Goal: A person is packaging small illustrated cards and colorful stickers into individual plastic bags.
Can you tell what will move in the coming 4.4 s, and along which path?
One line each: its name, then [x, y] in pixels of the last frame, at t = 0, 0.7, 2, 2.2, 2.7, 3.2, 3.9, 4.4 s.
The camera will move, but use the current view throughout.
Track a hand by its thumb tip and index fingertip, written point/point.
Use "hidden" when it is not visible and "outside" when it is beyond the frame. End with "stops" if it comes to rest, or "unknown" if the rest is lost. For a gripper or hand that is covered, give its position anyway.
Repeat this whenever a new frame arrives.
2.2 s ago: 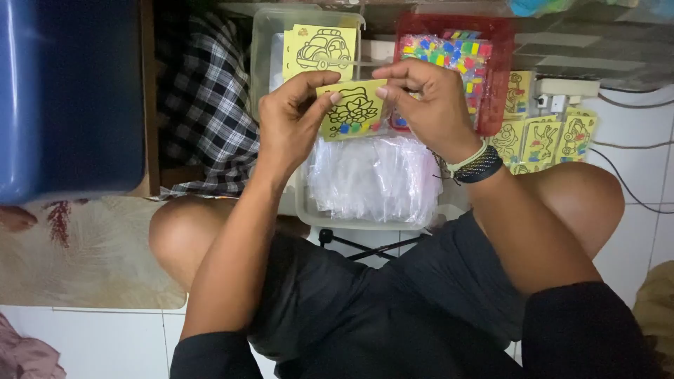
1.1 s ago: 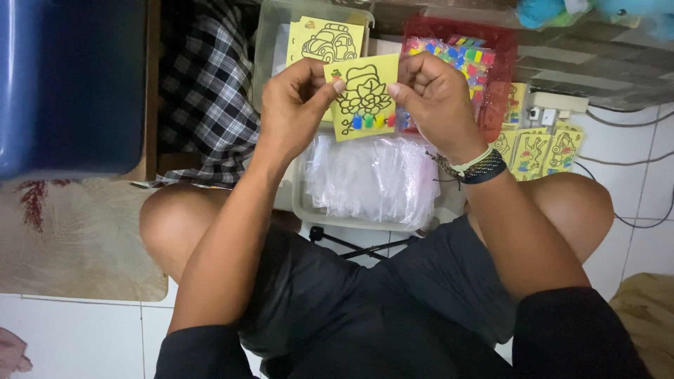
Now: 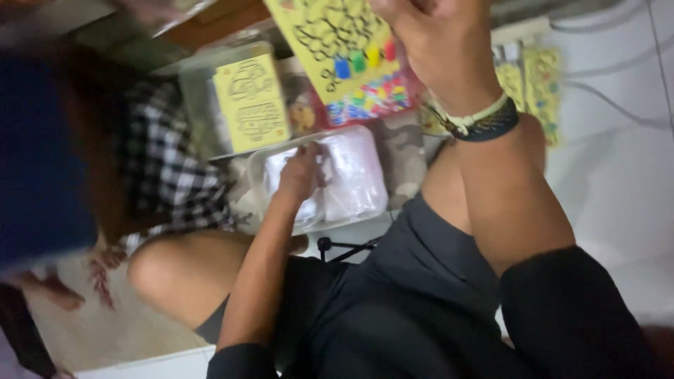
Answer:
bagged yellow flower card: [337, 37] [548, 190] [544, 142] [531, 132] hidden hidden hidden hidden
clear plastic bag: hidden hidden hidden hidden [316, 168] [290, 155] [280, 102] [270, 102]
left hand: [312, 145]/[324, 157] [333, 181]/[329, 149] [330, 174]/[331, 157] [326, 163]/[328, 154] [311, 158]/[312, 152] [293, 166]/[287, 149] [287, 127]/[284, 118] [271, 131]/[259, 127]
right hand: [383, 0]/[392, 24] [572, 191]/[570, 194] [520, 156]/[538, 146] [499, 152]/[509, 148] [513, 37]/[515, 33] [299, 141]/[297, 136] [309, 69]/[306, 41] [291, 126]/[288, 121]

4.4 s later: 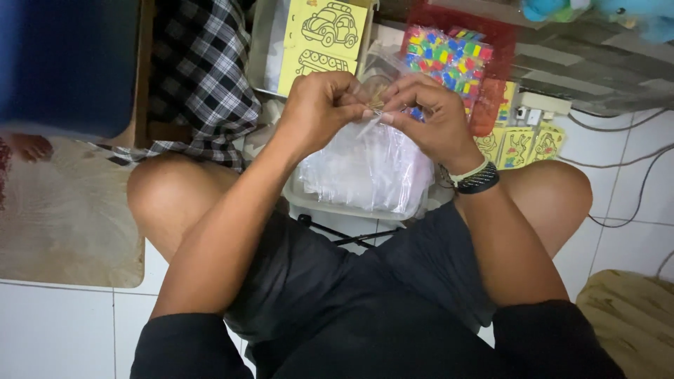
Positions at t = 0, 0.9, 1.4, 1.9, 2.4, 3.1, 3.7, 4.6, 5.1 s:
yellow tank card: [321, 64] [321, 64] [321, 64] [330, 76] [343, 91] [459, 56] [422, 68] [413, 68] [421, 73]
clear plastic bag: [379, 89] [317, 39] [292, 10] outside outside [388, 109] [384, 119] [381, 122] [384, 127]
left hand: [362, 117]/[357, 107] [318, 58]/[312, 43] [294, 25]/[289, 12] [297, 14]/[275, 16] [292, 17]/outside [370, 138]/[368, 129] [374, 144]/[375, 131] [373, 140]/[370, 136] [371, 138]/[373, 125]
right hand: [386, 120]/[388, 114] [372, 103]/[372, 102] [340, 79]/[332, 61] [321, 84]/[324, 44] [345, 86]/[347, 83] [478, 80]/[538, 34] [441, 98]/[472, 42] [435, 96]/[461, 38] [448, 95]/[470, 39]

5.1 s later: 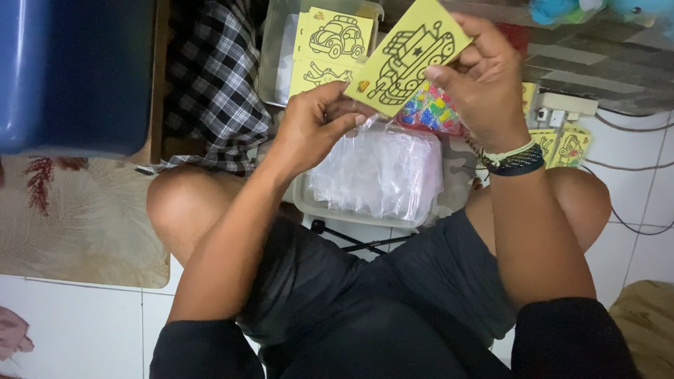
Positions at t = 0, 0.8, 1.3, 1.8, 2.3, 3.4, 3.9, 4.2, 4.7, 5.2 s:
yellow tank card: [408, 58] [360, 113] [352, 121] [348, 133] [368, 112] [329, 101] [337, 102] [358, 114] [371, 127] [372, 128]
clear plastic bag: [371, 111] [362, 107] [356, 114] [352, 124] [371, 105] [332, 95] [339, 96] [363, 105] [374, 122] [376, 122]
strip of colorful stickers: hidden hidden hidden hidden hidden hidden hidden [471, 47] [439, 68] [389, 121]
left hand: [358, 122]/[360, 109] [357, 116]/[359, 103] [351, 120]/[346, 115] [355, 121]/[355, 103] [352, 133]/[357, 117] [322, 103]/[320, 93] [328, 105]/[326, 97] [347, 119]/[345, 106] [359, 132]/[362, 117] [363, 136]/[363, 124]
right hand: [432, 76]/[448, 18] [385, 108]/[382, 82] [377, 113]/[372, 99] [371, 117]/[369, 106] [397, 89]/[394, 83] [436, 96]/[430, 80] [471, 70]/[467, 71] [495, 56]/[506, 53] [455, 74]/[458, 61] [401, 109]/[401, 94]

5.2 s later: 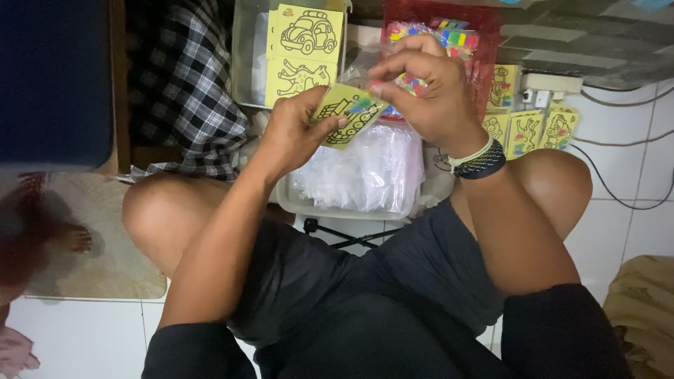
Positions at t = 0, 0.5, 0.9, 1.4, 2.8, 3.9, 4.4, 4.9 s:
yellow tank card: [349, 115] [342, 97] [303, 80] [298, 75] [302, 85] [315, 79] [348, 96] [344, 100]
clear plastic bag: [352, 108] [345, 90] [304, 73] [299, 68] [304, 75] [316, 72] [350, 93] [346, 92]
strip of colorful stickers: [364, 106] [356, 99] [323, 77] [318, 71] [314, 100] [321, 95] [346, 113] [348, 118]
thin wooden stick: hidden hidden hidden hidden hidden [386, 39] [400, 35] [358, 71]
left hand: [339, 124]/[339, 110] [333, 106]/[332, 91] [300, 85]/[295, 67] [293, 81]/[289, 67] [305, 86]/[299, 81] [309, 86]/[307, 70] [335, 110]/[335, 88] [341, 109]/[338, 96]
right hand: [376, 93]/[374, 77] [439, 34]/[440, 15] [363, 112]/[360, 101] [357, 107]/[353, 107] [363, 79]/[359, 72] [396, 38]/[394, 25] [422, 27]/[437, 22] [365, 74]/[368, 64]

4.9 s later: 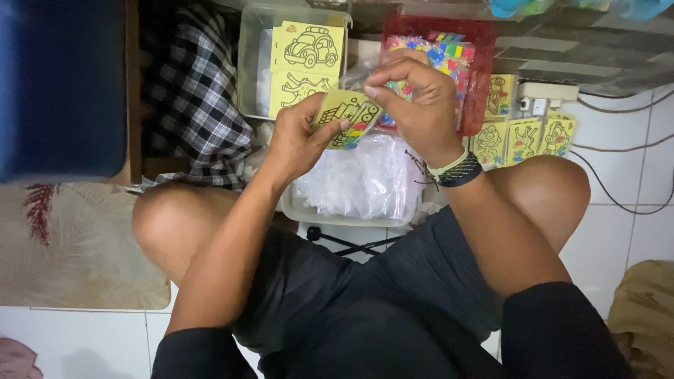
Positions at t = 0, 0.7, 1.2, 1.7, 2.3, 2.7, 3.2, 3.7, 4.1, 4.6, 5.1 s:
yellow tank card: [348, 118] [346, 112] [349, 121] [345, 124] [344, 115] [350, 118] [348, 112] [351, 103] [385, 84] [488, 28] [604, 181]
clear plastic bag: [351, 112] [350, 105] [350, 111] [346, 109] [347, 101] [351, 112] [348, 110] [351, 103] [385, 84] [488, 28] [604, 181]
strip of colorful stickers: [351, 136] [351, 130] [365, 130] [361, 136] [360, 126] [366, 126] [367, 118] [371, 112] [406, 99] [539, 47] [588, 200]
left hand: [344, 126]/[342, 114] [343, 121]/[337, 111] [337, 107]/[341, 102] [317, 92]/[308, 59] [329, 107]/[331, 79] [338, 107]/[338, 87] [322, 97]/[323, 92] [321, 87]/[322, 85] [344, 137]/[344, 125] [340, 176]/[357, 149] [339, 171]/[354, 140]
right hand: [369, 95]/[373, 87] [382, 83]/[376, 84] [363, 109]/[368, 109] [373, 89]/[382, 108] [376, 91]/[400, 24] [374, 101]/[372, 84] [369, 88]/[373, 86] [379, 80]/[385, 76] [419, 71]/[427, 66] [544, 15]/[555, 12] [616, 193]/[619, 190]

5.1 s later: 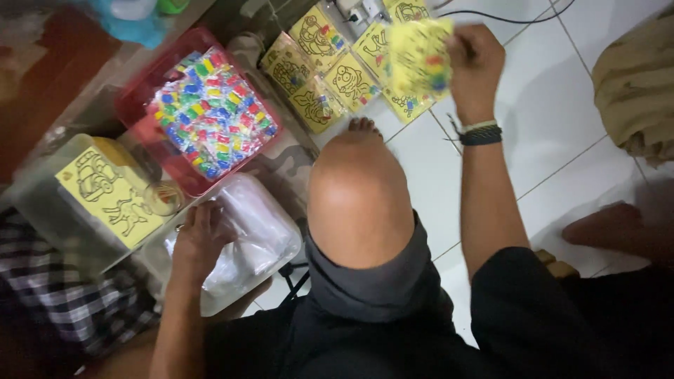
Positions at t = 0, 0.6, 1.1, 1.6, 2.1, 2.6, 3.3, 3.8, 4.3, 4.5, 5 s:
yellow tank card: [420, 58] [455, 82] [436, 66] [436, 66] hidden hidden hidden hidden hidden hidden hidden
clear plastic bag: [420, 58] [455, 82] [436, 66] [436, 66] hidden hidden hidden hidden hidden hidden hidden
clear plastic bag: hidden hidden hidden [233, 234] [155, 248] [75, 262] [77, 265] [99, 248] outside outside outside
left hand: [230, 238]/[216, 204] [227, 249]/[212, 221] [228, 247]/[211, 220] [228, 233]/[223, 221] [154, 274]/[142, 260] [78, 297]/outside [103, 267]/[86, 255] [123, 260]/[100, 251] outside outside outside
right hand: [451, 45]/[450, 40] [472, 69]/[465, 68] [462, 64]/[483, 51] [423, 113]/[417, 107] [97, 205]/[84, 182] [68, 261]/[72, 252] [85, 284]/[44, 253] [116, 260]/[105, 257] [63, 242]/[47, 244] [79, 238]/[59, 233] [116, 234]/[73, 209]

